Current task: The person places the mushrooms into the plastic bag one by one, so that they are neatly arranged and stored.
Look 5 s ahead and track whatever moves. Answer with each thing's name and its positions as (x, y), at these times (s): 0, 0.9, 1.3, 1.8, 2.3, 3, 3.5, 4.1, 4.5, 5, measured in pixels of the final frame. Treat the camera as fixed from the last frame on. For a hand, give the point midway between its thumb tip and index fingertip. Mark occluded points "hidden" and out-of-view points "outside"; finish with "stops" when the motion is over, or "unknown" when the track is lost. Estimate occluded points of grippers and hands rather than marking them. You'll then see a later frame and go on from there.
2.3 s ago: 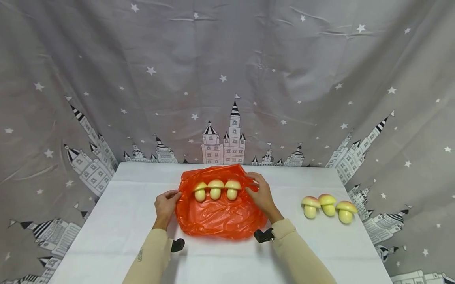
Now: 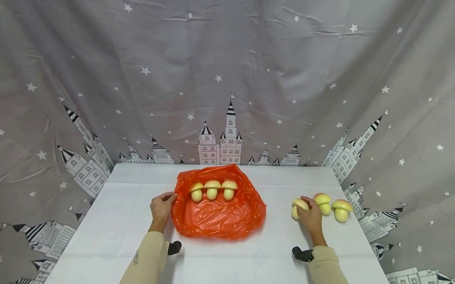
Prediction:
yellow toy mushroom: (299, 207) (292, 207) (288, 204) (282, 200) (274, 199) (261, 191) (245, 193) (229, 195) (222, 198) (213, 199)
right hand: (291, 203) (286, 202) (281, 198) (275, 196) (268, 193) (256, 186) (239, 187) (223, 189) (216, 192) (206, 193)

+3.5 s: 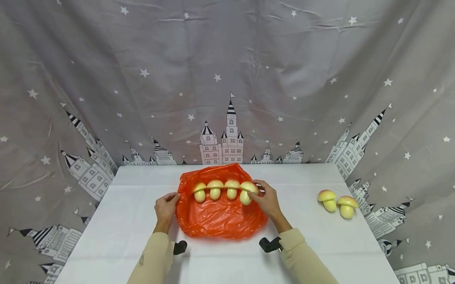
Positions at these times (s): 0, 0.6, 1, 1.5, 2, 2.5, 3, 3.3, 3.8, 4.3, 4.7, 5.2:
yellow toy mushroom: (247, 192) (232, 195) (225, 198) (216, 199) (208, 204) (203, 209) (200, 212) stops
right hand: (242, 186) (225, 189) (218, 191) (209, 193) (200, 199) (195, 203) (192, 207) (192, 206) (210, 198) (230, 193) (251, 187) (279, 176)

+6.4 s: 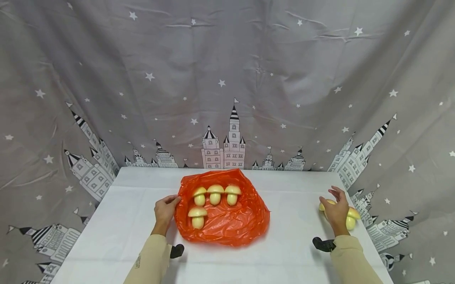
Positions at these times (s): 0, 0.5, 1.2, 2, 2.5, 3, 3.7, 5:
yellow toy mushroom: (326, 207) (326, 208) (320, 210) (318, 211) (316, 211) (309, 210) (298, 209) (281, 202)
right hand: (318, 191) (316, 196) (309, 202) (309, 204) (308, 205) (301, 205) (289, 202) (272, 196)

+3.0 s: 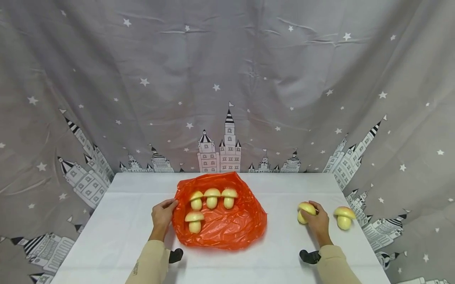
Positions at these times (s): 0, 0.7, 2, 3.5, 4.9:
yellow toy mushroom: (306, 211) (294, 210) (277, 204) (255, 206) (226, 221)
right hand: (298, 206) (286, 204) (269, 198) (247, 198) (218, 214)

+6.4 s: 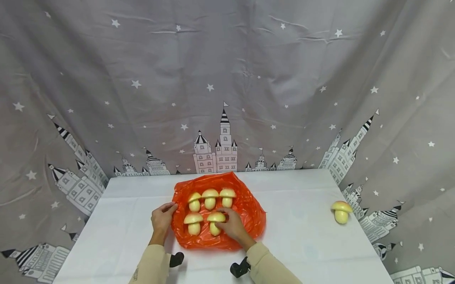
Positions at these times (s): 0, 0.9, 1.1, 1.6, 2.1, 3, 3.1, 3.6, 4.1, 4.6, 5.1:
right hand: (208, 216) (226, 202) (238, 197) (269, 189) (297, 187) (323, 191) (323, 193) (328, 204) (331, 208) stops

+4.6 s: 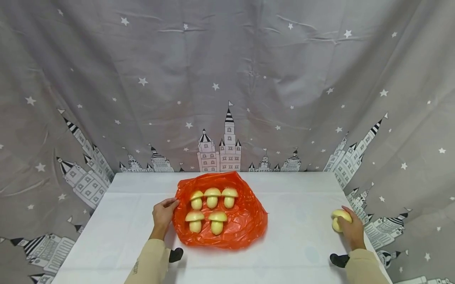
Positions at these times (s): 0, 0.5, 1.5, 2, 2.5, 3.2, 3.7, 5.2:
yellow toy mushroom: (341, 219) (339, 219) (319, 217) (305, 212) (291, 208) (273, 208) (262, 208) (239, 214)
right hand: (333, 212) (333, 214) (313, 211) (297, 205) (283, 201) (265, 201) (253, 202) (232, 208)

